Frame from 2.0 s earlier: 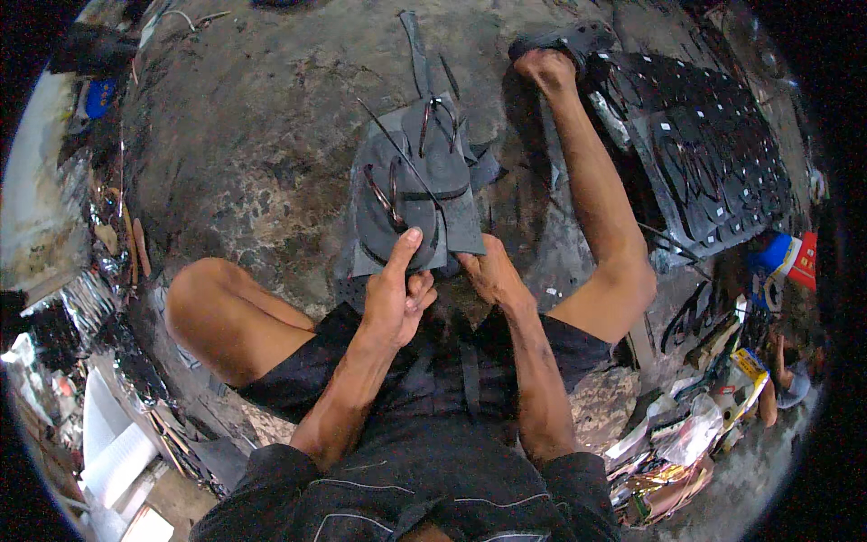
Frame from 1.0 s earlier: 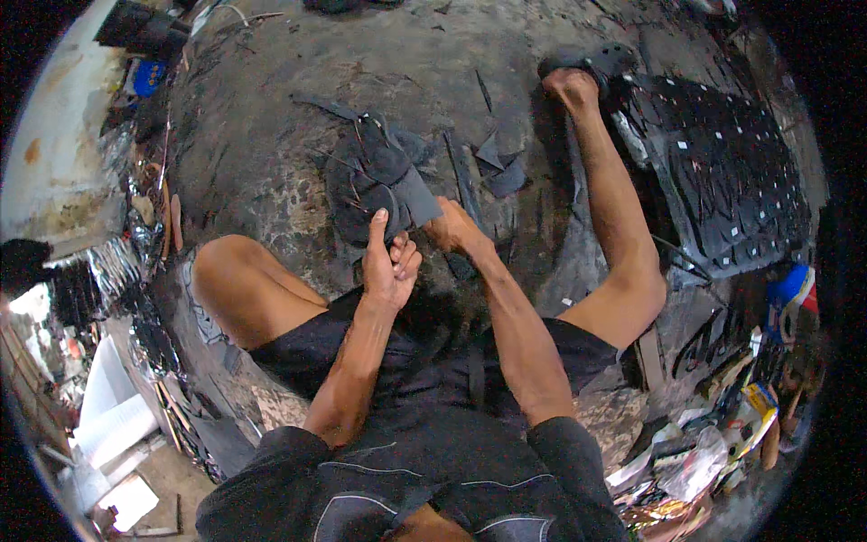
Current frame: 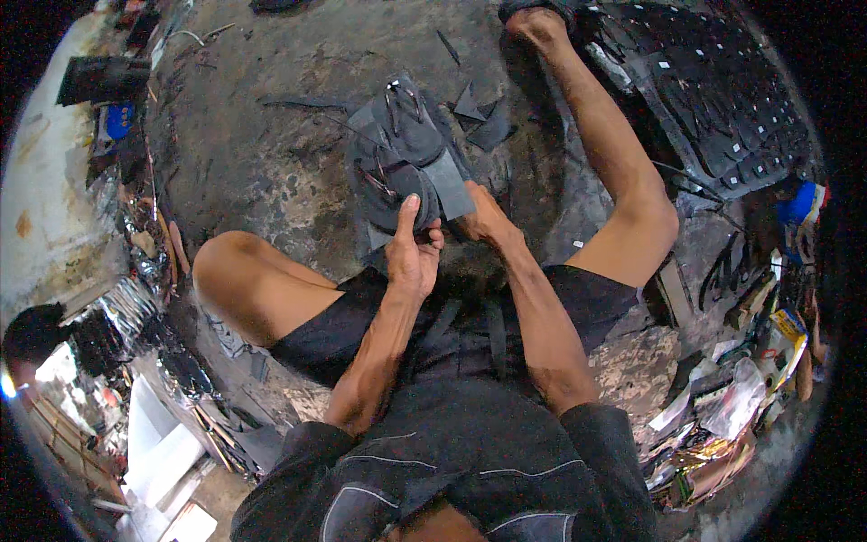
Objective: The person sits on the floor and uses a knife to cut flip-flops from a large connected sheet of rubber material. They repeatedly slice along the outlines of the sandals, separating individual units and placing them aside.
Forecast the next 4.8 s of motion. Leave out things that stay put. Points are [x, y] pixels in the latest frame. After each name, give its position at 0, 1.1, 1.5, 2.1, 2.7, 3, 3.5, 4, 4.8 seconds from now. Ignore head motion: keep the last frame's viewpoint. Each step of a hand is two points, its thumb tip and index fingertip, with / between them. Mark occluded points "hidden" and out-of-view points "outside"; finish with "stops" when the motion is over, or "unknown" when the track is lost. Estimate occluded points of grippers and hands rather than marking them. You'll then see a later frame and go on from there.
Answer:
long knife: [394, 119] [431, 211] [411, 137] [416, 122] [422, 115] [457, 133] [509, 34] [515, 84] [355, 227]
black flip-flop: [390, 183] [365, 188] [392, 179] [390, 166] [405, 170] [380, 211] [349, 277] [370, 337] [354, 347]
black flip-flop: [410, 125] [410, 134] [428, 130] [432, 123] [445, 121] [462, 151] [495, 140] [528, 131] [528, 131]
left hand: [411, 198]/[421, 206] [367, 222]/[362, 187] [408, 219]/[401, 208] [417, 206]/[409, 200] [423, 205]/[420, 198] [383, 254]/[370, 228] [367, 337]/[351, 301] [331, 263]/[344, 230] [350, 293]/[336, 225]
right hand: [458, 207]/[459, 197] [421, 219]/[431, 205] [469, 224]/[469, 204] [434, 189]/[445, 189] [435, 122]/[444, 129] [425, 120]/[434, 129] [469, 81]/[444, 119] [472, 240]/[478, 195] [459, 267]/[473, 247]

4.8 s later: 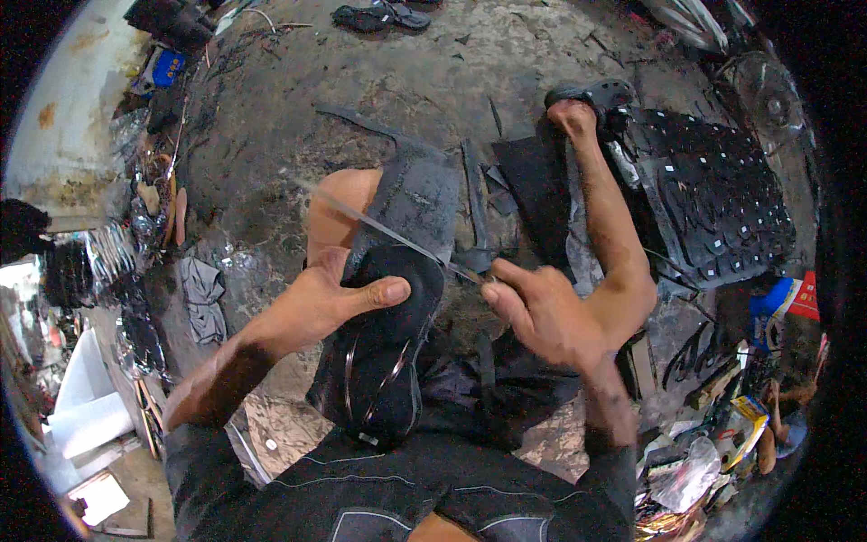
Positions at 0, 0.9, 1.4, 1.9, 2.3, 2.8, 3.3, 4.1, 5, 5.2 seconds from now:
long knife: [404, 240] [492, 231] [427, 218] [497, 191] [561, 169] [436, 343] [382, 248] [541, 314] [422, 248] [396, 237]
black flip-flop: [385, 339] [393, 171] [397, 230] [413, 273] [420, 277] [381, 343] [391, 339] [375, 187] [378, 257] [377, 260]
left hand: [406, 285]/[392, 232] [424, 178]/[426, 158] [440, 275]/[428, 247] [418, 336]/[409, 297] [420, 282]/[415, 260] [350, 280]/[362, 268] [385, 279]/[379, 267] [401, 228]/[408, 216] [424, 327]/[410, 293] [414, 340]/[399, 288]
right hand: [488, 292]/[494, 282] [504, 320]/[518, 314] [500, 332]/[502, 283] [483, 113]/[488, 111] [469, 236]/[476, 221] [484, 437]/[483, 427] [466, 313]/[472, 302] [537, 311]/[527, 300] [489, 320]/[496, 317] [469, 301]/[472, 300]

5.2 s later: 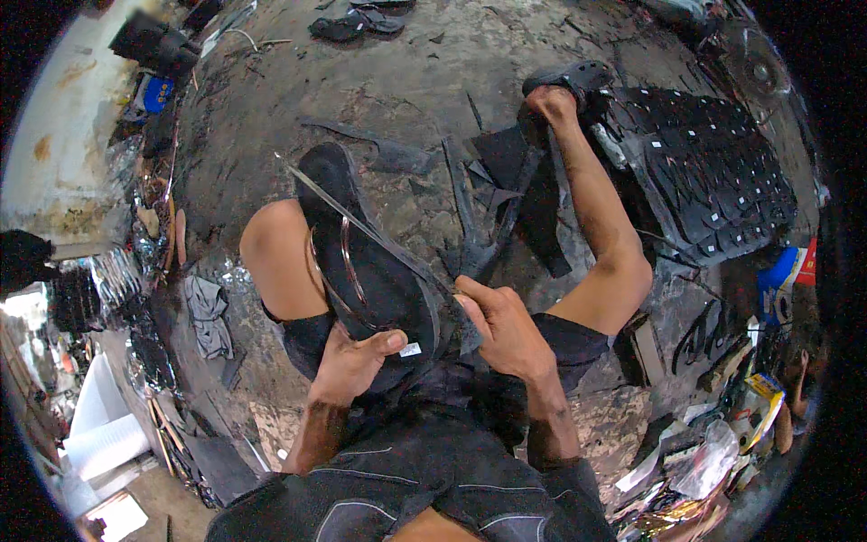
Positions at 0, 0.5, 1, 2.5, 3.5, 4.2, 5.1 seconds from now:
long knife: [377, 238] [606, 288] [678, 332] [504, 137] [383, 246] [644, 218] [469, 261]
black flip-flop: [366, 264] [278, 56] [322, 25] stops
black flip-flop: [526, 190] [526, 190] [488, 182] [390, 232] [376, 344] [374, 184] [385, 208]
left hand: [401, 339]/[385, 290] [368, 125]/[371, 110] [514, 193]/[497, 196] [395, 285]/[376, 257] [374, 297]/[362, 261] [399, 218]/[398, 203] [425, 252]/[412, 227]
right hand: [453, 298]/[458, 296] [604, 293]/[584, 293] [658, 350]/[629, 343] [480, 131]/[470, 142] [465, 323]/[476, 318] [603, 276]/[577, 270] [500, 375]/[507, 371]

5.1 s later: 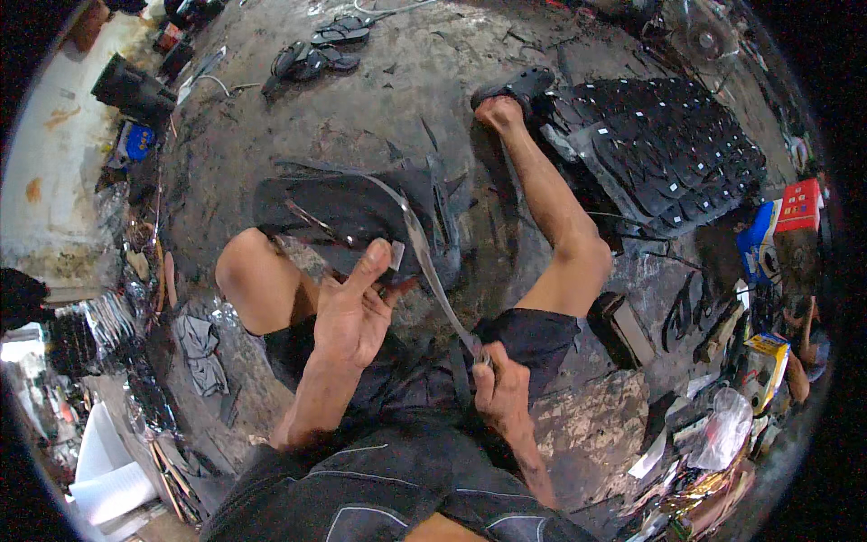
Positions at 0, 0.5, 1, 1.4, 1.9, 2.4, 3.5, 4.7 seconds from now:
long knife: [427, 264] [363, 232] [335, 226] [315, 223] [333, 246] [364, 179] hidden [417, 220]
black flip-flop: [339, 220] [329, 254] [322, 261] [311, 269] [321, 279] [345, 283] [417, 336] [366, 235]
left hand: [374, 251]/[364, 233] [376, 303]/[351, 266] [353, 316]/[330, 278] [328, 312]/[336, 297] [329, 326]/[336, 314] [356, 341]/[327, 309] [405, 330]/[400, 316] [394, 333]/[400, 290]
right hand: [470, 367]/[478, 364] [431, 297]/[443, 288] [404, 294]/[407, 280] [378, 297]/[381, 298] [389, 300]/[401, 296] [363, 179]/[366, 184] [427, 259]/[425, 267] [414, 314]/[420, 287]

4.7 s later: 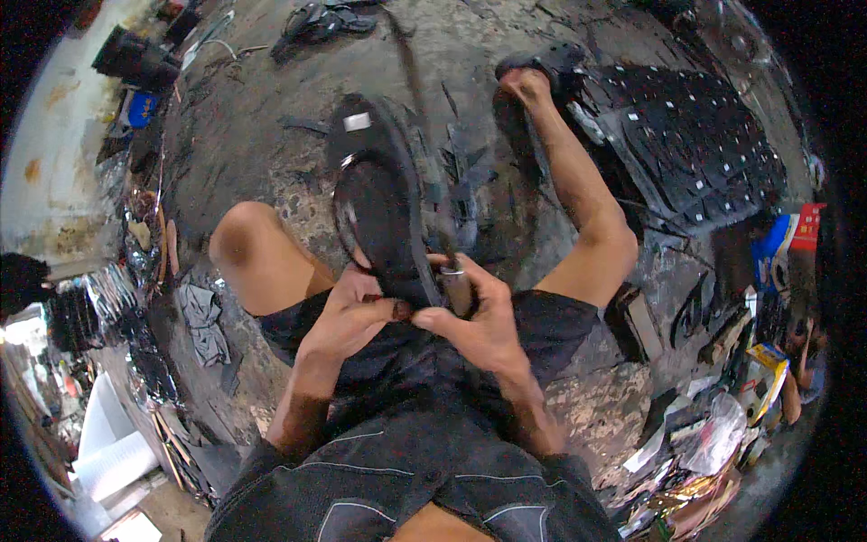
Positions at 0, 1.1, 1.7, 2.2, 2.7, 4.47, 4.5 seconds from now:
long knife: [436, 190] [630, 313] [632, 376] [656, 346] [624, 335] [668, 242] [667, 245]
black flip-flop: [379, 203] outside stops
long rubber sheet of flip-flops: [658, 146] [658, 146] [616, 122] [587, 109] [568, 126] [576, 126] [577, 123]
black flip-flop: hidden hidden [555, 129] [471, 72] [414, 138] [446, 150] [442, 145]
left hand: [405, 311]/[414, 264] [656, 239]/[644, 237] [571, 159]/[560, 162] [505, 102]/[485, 98] [452, 167]/[461, 166] [496, 184]/[458, 167] [492, 174]/[453, 158]
right hand: [428, 292]/[435, 263] [616, 338]/[612, 337] [609, 387]/[613, 391] [612, 368]/[630, 363] [625, 325]/[627, 315] [627, 269]/[604, 280] [624, 267]/[601, 278]

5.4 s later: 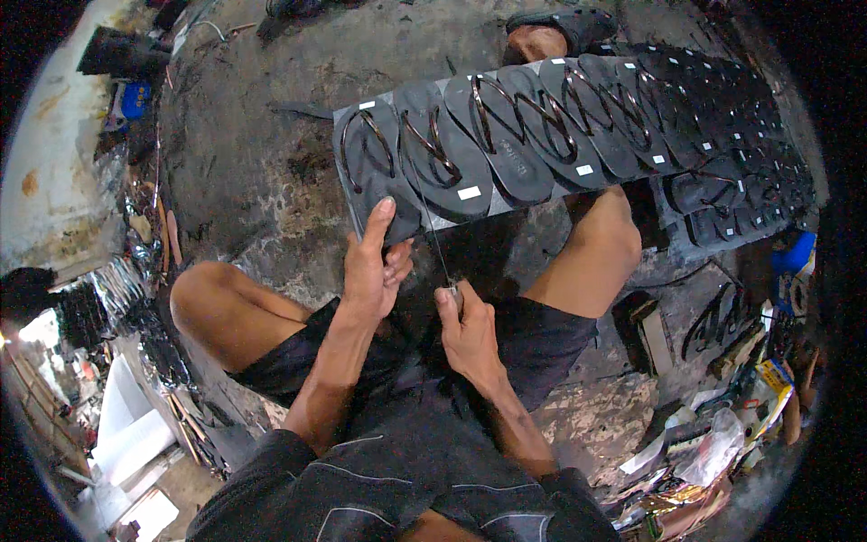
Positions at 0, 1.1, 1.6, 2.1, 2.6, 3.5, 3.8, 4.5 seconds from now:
long knife: [438, 247] hidden [397, 131] [405, 340] [324, 267] [457, 254] [370, 209] [325, 236]
long rubber sheet of flip-flops: [555, 133] [611, 121] stops
black flip-flop: [375, 169] [366, 203] [352, 318] [324, 391] [327, 374] [328, 241] [351, 275] [327, 297]
left hand: [388, 204]/[392, 230] [366, 244]/[385, 263] [274, 302]/[284, 239] [281, 320]/[299, 296] [329, 327]/[330, 288] [338, 232]/[341, 206] [382, 292]/[369, 269] [344, 331]/[334, 326]
right hand: [441, 290]/[452, 309] [395, 177]/[406, 164] [351, 249]/[365, 204] [460, 434]/[465, 424] [409, 294]/[407, 263] [494, 374]/[499, 355] [473, 336]/[477, 314] [406, 302]/[417, 285]

